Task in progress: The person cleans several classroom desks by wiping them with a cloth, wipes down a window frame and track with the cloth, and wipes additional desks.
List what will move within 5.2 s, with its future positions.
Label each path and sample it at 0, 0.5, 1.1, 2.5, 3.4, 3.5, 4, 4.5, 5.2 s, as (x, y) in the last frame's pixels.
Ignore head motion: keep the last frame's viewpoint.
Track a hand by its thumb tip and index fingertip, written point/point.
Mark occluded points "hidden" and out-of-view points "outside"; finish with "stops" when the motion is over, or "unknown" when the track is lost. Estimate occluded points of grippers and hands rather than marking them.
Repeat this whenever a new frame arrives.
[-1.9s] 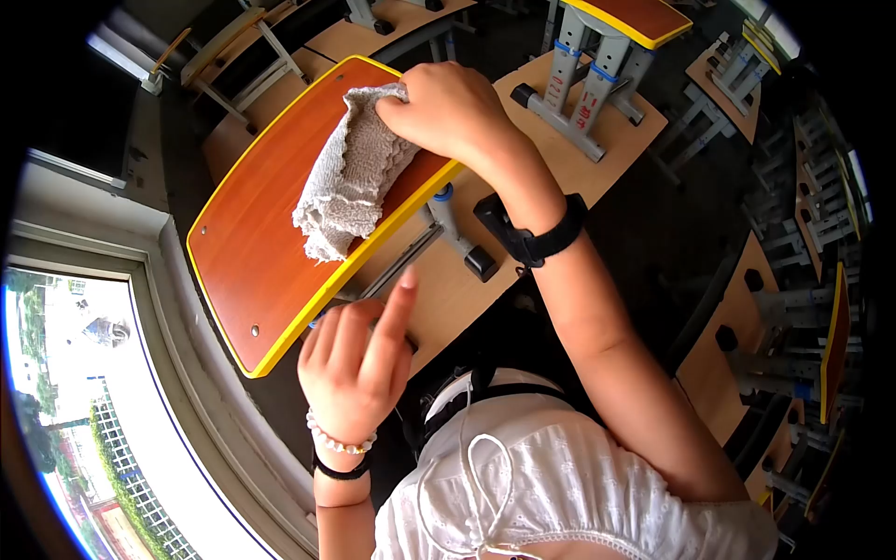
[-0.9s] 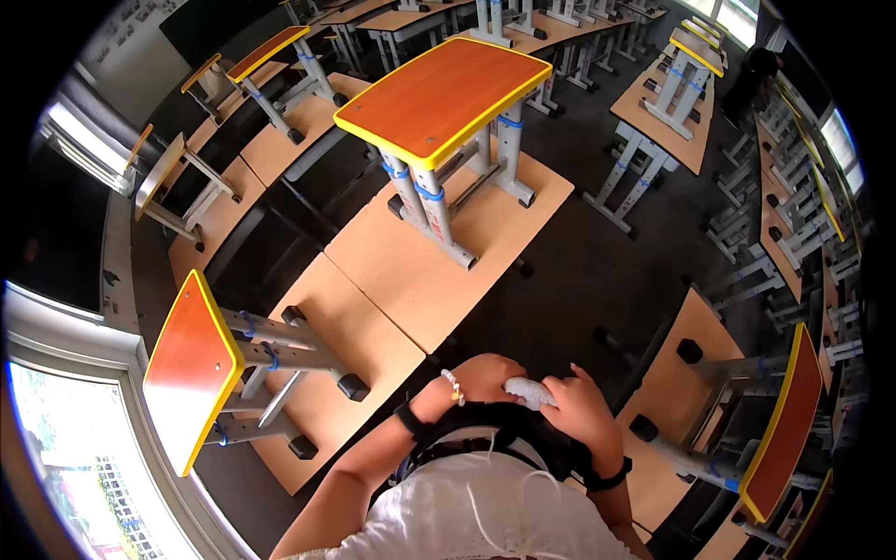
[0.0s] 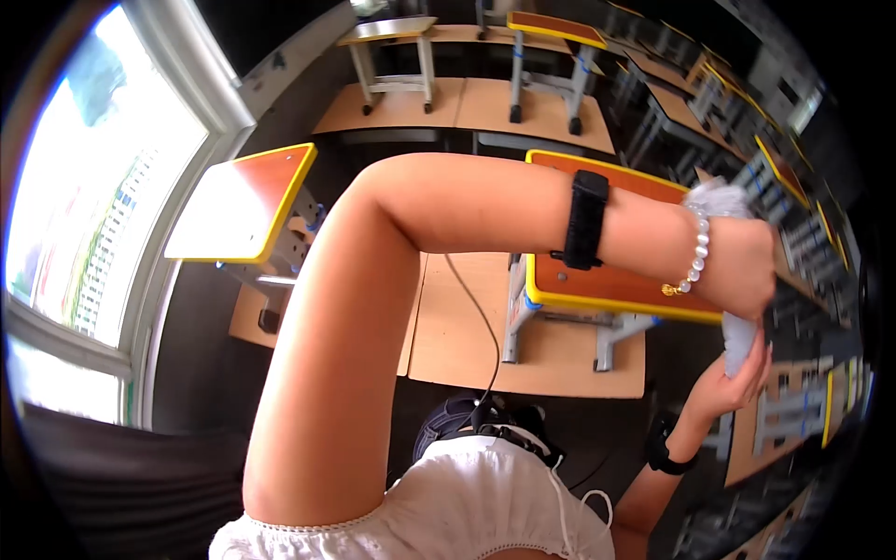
light gray cleaning cloth: (734, 273) (643, 246) (646, 239) (656, 274) stops
left hand: (731, 287)/(729, 283) (625, 257)/(624, 249) (629, 263)/(629, 257) (640, 314)/(664, 263) (620, 311)/(627, 303) (649, 329)/(633, 322) (674, 346)/(648, 355) (669, 490)/(672, 482) (681, 547)/(696, 545)
right hand: (745, 339)/(759, 325) (615, 537)/(570, 453) (648, 546)/(572, 526) (748, 283)/(735, 233) (585, 106)/(579, 102) (561, 112)/(561, 95) (452, 72)/(447, 73) (390, 264)/(384, 276) (436, 328)/(427, 329)

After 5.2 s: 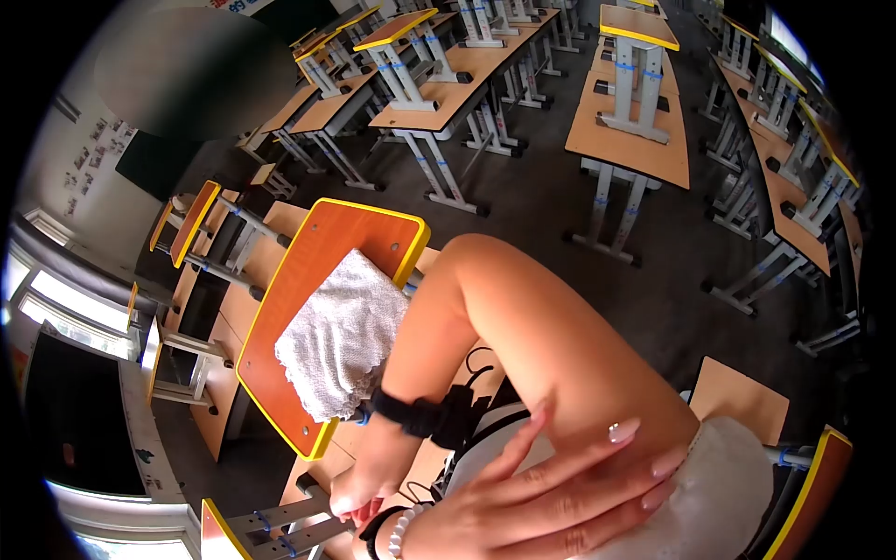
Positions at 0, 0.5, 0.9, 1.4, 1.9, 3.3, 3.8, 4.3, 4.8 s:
light gray cleaning cloth: (343, 336) (343, 336) (343, 336) (360, 299) (291, 421) (369, 288) (370, 240) (333, 220) (325, 206)
left hand: (587, 510)/(625, 470) (543, 526)/(589, 483) (366, 378)/(337, 332) (416, 280)/(386, 245) (334, 444)/(299, 422) (420, 266)/(350, 287) (390, 220)/(356, 241) (338, 213)/(325, 228) (341, 223)/(333, 229)
right hand: (334, 514)/(342, 513) (369, 493)/(372, 492) (424, 469)/(420, 466) (379, 276)/(353, 244) (316, 480)/(269, 420) (411, 274)/(376, 263) (385, 218)/(359, 223) (337, 213)/(325, 219) (333, 214)/(321, 214)

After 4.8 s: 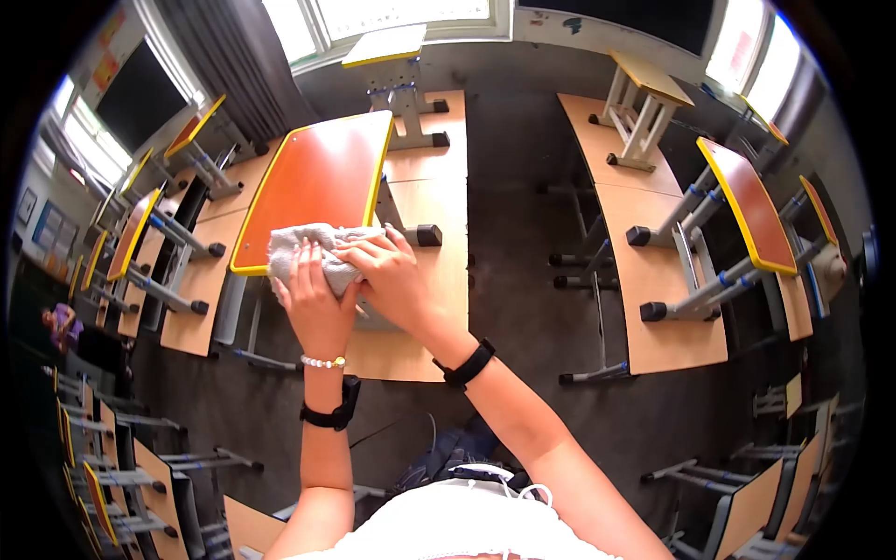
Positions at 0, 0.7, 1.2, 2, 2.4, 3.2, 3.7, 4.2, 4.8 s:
light gray cleaning cloth: (319, 256) (379, 157) (547, 97) (493, 45) outside (413, 16) (406, 25) (410, 26) (388, 35)
left hand: (358, 279)/(314, 247) (407, 216)/(355, 184) (542, 139)/(530, 116) (486, 66)/(482, 62) (410, 28)/(403, 19) (424, 38)/(412, 32) (422, 53)/(414, 52) (435, 40)/(415, 31) (419, 38)/(398, 32)
right hand: (358, 277)/(341, 256) (405, 199)/(386, 180) (555, 128)/(540, 114) (507, 76)/(493, 68) (417, 19)/(409, 11) (434, 22)/(416, 25) (419, 51)/(404, 47) (424, 35)/(411, 33) (390, 36)/(374, 33)

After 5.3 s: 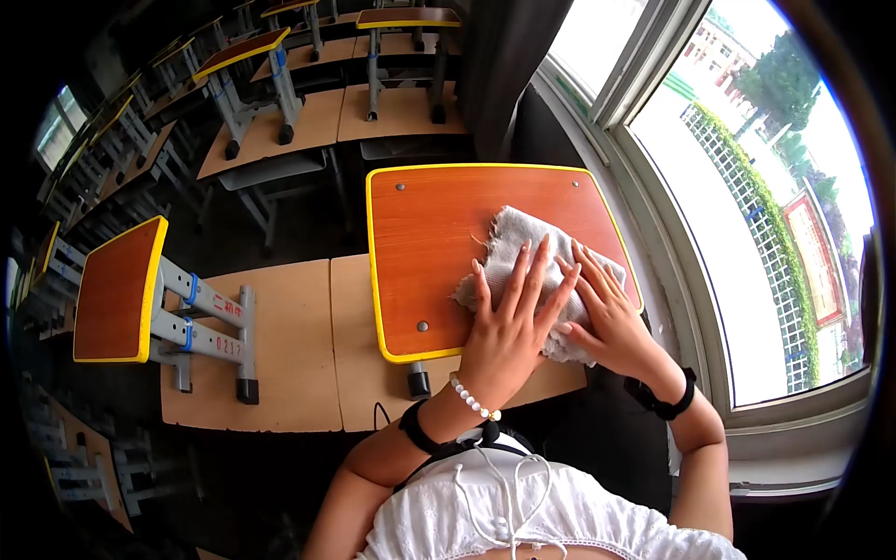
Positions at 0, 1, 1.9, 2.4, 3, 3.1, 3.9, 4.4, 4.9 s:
light gray cleaning cloth: (543, 280) (409, 229) (600, 293) (615, 310) (426, 344) (403, 344) (600, 312) (445, 368) (303, 531)
left hand: (543, 352)/(579, 270) (494, 372)/(425, 300) (599, 326)/(626, 290) (635, 342)/(646, 327) (421, 376)/(415, 354) (404, 379)/(389, 358) (611, 342)/(620, 323) (458, 388)/(457, 368) (323, 529)/(299, 520)
right hand: (560, 329)/(564, 262) (398, 252)/(410, 179) (637, 334)/(626, 287) (630, 358)/(633, 324) (470, 388)/(440, 361) (435, 393)/(407, 364) (632, 353)/(628, 326) (495, 380)/(472, 365) (303, 528)/(283, 534)

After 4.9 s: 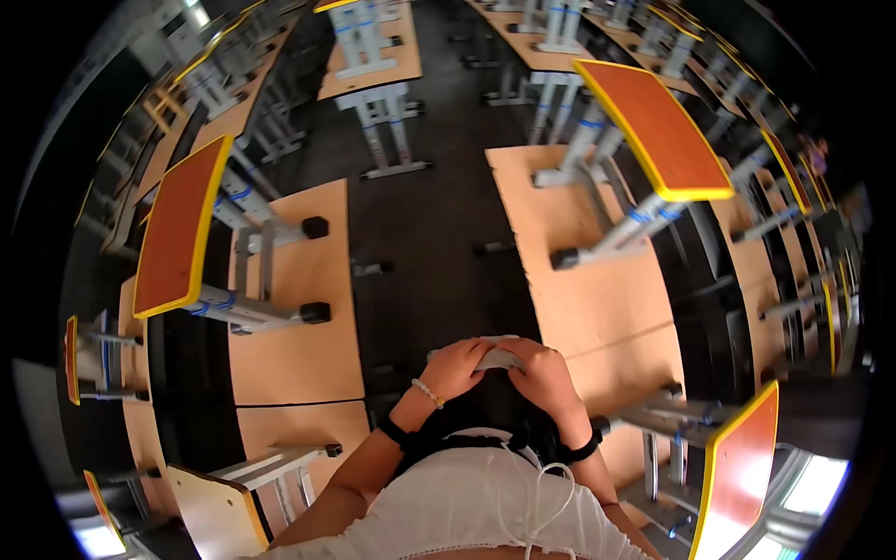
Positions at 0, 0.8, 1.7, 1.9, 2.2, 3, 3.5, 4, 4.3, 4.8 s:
light gray cleaning cloth: (493, 356) (390, 186) (315, 96) (286, 97) (245, 104) (169, 229) (181, 323) (196, 210) (183, 176) (192, 169)
left hand: (484, 370)/(491, 345) (375, 196)/(380, 173) (314, 112)/(307, 109) (287, 101)/(280, 101) (255, 101)/(245, 106) (192, 169)/(181, 184) (193, 168)/(179, 175) (197, 142)/(191, 141) (181, 169)/(174, 182) (208, 153)/(188, 163)
right hand: (516, 366)/(503, 342) (398, 182)/(402, 187) (322, 80)/(316, 80) (300, 88)/(289, 94) (237, 106)/(231, 111) (166, 220)/(152, 253) (174, 311)/(170, 357) (213, 192)/(207, 219) (188, 162)/(175, 191) (200, 163)/(186, 170)

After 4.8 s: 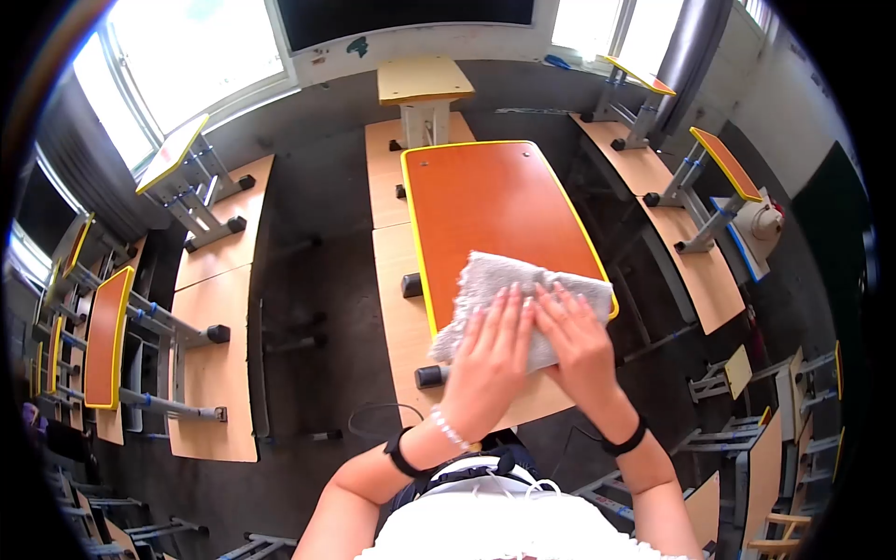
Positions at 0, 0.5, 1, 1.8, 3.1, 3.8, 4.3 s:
light gray cleaning cloth: (521, 308) (499, 316) (560, 289) (582, 295) (541, 134) (524, 109) (450, 81)
left hand: (511, 349)/(522, 303) (483, 355)/(494, 310) (559, 340)/(566, 276) (585, 327)/(579, 284) (549, 146)/(543, 123) (524, 117)/(514, 110) (466, 89)/(451, 75)
right hand: (541, 347)/(535, 304) (511, 343)/(504, 313) (576, 322)/(572, 284) (596, 319)/(583, 290) (555, 140)/(542, 130) (533, 105)/(516, 102) (469, 93)/(448, 80)

